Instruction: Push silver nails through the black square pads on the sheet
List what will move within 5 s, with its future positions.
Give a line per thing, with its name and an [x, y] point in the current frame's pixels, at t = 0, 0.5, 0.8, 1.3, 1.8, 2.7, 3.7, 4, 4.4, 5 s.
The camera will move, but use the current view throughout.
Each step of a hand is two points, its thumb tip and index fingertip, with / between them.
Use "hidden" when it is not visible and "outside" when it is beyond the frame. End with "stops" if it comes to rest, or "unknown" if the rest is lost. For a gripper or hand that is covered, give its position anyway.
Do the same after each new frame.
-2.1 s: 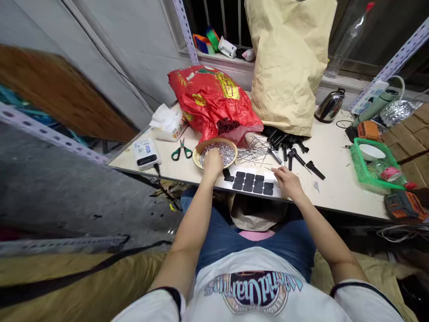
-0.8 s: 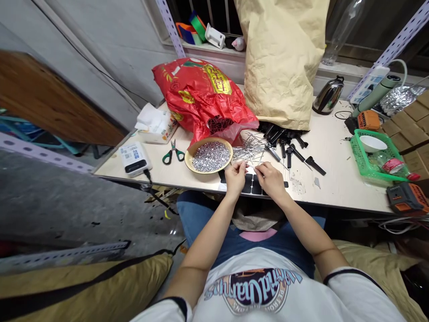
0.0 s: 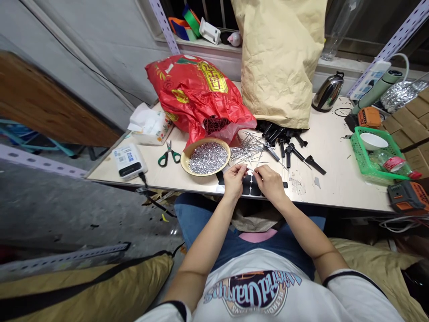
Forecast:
thin silver nail with black plastic handle: [253, 171] [254, 174] [255, 174] [265, 181] [268, 188] [261, 180] [255, 185] [258, 189] [260, 191] [252, 214]
left hand: [247, 164]/[246, 166] [250, 168]/[248, 170] [251, 171]/[250, 169] [263, 176]/[263, 175] [232, 180]/[234, 177] [232, 183]/[235, 181] [250, 182]/[249, 183] [253, 185]/[252, 185] [255, 187]/[255, 186] [247, 193]/[248, 194]
right hand: [253, 172]/[253, 173] [255, 175]/[254, 179] [255, 176]/[254, 179] [268, 185]/[261, 182] [266, 192]/[263, 194] [260, 183]/[259, 186] [256, 186]/[256, 188] [258, 190]/[259, 193] [258, 192]/[261, 196] [253, 215]/[254, 215]

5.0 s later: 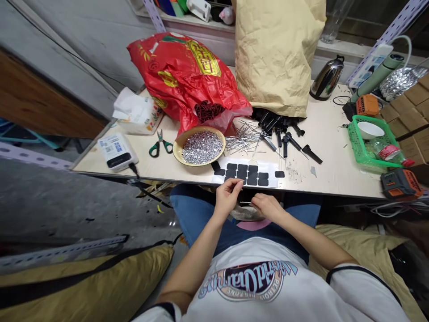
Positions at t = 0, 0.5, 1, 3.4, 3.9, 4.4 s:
left hand: [244, 182]/[245, 183] [252, 189]/[255, 183] [214, 156]/[214, 153] [205, 142]/[204, 144] [201, 143]/[201, 147] [208, 149]/[206, 153]
right hand: [251, 204]/[251, 205] [275, 171]/[274, 172] [258, 156]/[255, 153] unknown

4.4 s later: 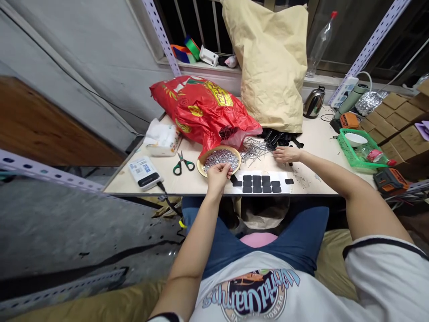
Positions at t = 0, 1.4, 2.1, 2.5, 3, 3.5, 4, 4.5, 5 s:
thin silver nail with black plastic handle: hidden [265, 177] [272, 184] [272, 183] [269, 177] [270, 178] [269, 177] [269, 177] [280, 187]
left hand: [233, 163]/[232, 166] [262, 171]/[260, 174] [266, 176]/[266, 177] [261, 173]/[266, 173] [266, 175]/[262, 176] [266, 177]/[265, 176] [266, 175]/[265, 174] [267, 174]/[263, 176] [259, 178]/[259, 175]
right hand: [272, 157]/[268, 155] [265, 178]/[266, 180] [265, 181]/[266, 187] [266, 179]/[267, 186] [263, 178]/[267, 185] [265, 180]/[267, 186] [262, 178]/[268, 185] [265, 180]/[264, 186] [283, 194]/[277, 188]

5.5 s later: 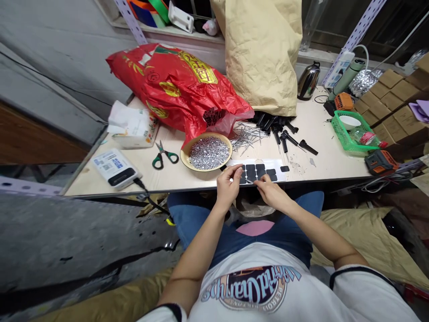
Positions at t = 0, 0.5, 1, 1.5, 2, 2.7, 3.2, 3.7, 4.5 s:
thin silver nail with black plastic handle: [255, 182] [263, 164] [256, 172] [255, 162] [255, 168] [261, 178] [265, 194] [257, 195] hidden
left hand: [241, 168]/[243, 166] [235, 168]/[237, 166] [235, 168]/[238, 167] [237, 169]/[239, 168] [239, 170]/[241, 169] [256, 176]/[254, 178] [262, 190]/[261, 192] [258, 199]/[256, 196] [196, 147]/[197, 147]
right hand: [262, 183]/[256, 180] [265, 168]/[261, 168] [260, 170]/[255, 172] [258, 164]/[254, 166] [258, 167]/[254, 170] [265, 180]/[260, 181] [265, 195]/[266, 197] [261, 199]/[256, 197] [252, 150]/[250, 152]

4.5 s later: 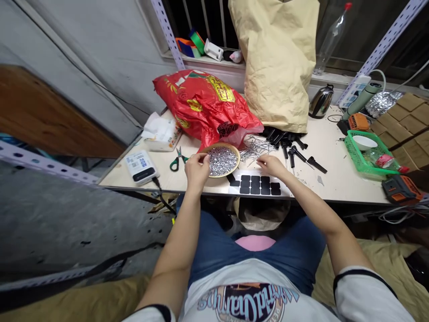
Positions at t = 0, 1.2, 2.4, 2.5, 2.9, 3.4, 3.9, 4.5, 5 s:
thin silver nail with black plastic handle: hidden hidden hidden hidden [298, 155] [290, 161] [257, 170] [253, 177] [255, 181]
left hand: [207, 156]/[208, 156] [214, 152]/[217, 152] [217, 157]/[219, 157] [218, 155]/[217, 153] [225, 155]/[226, 155] [225, 160]/[224, 159] [232, 157]/[228, 158] [246, 173]/[240, 162] [248, 176]/[243, 163]
right hand: [257, 163]/[255, 165] [264, 153]/[263, 154] [268, 153]/[267, 154] [275, 151]/[272, 151] [304, 155]/[297, 153] [288, 161]/[278, 160] [256, 171]/[256, 172] [253, 180]/[253, 184] [256, 183]/[257, 188]

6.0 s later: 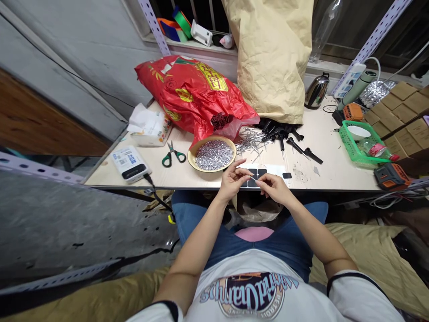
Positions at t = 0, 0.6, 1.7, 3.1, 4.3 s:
thin silver nail with black plastic handle: [255, 180] [259, 190] [266, 182] [259, 170] [262, 206]
left hand: [250, 177]/[247, 160] [258, 184]/[255, 186] [231, 179]/[234, 180] [232, 174]/[235, 177] [258, 224]/[260, 215]
right hand: [253, 182]/[257, 187] [259, 193]/[255, 193] [271, 187]/[266, 183] [263, 172]/[257, 173] [265, 210]/[264, 201]

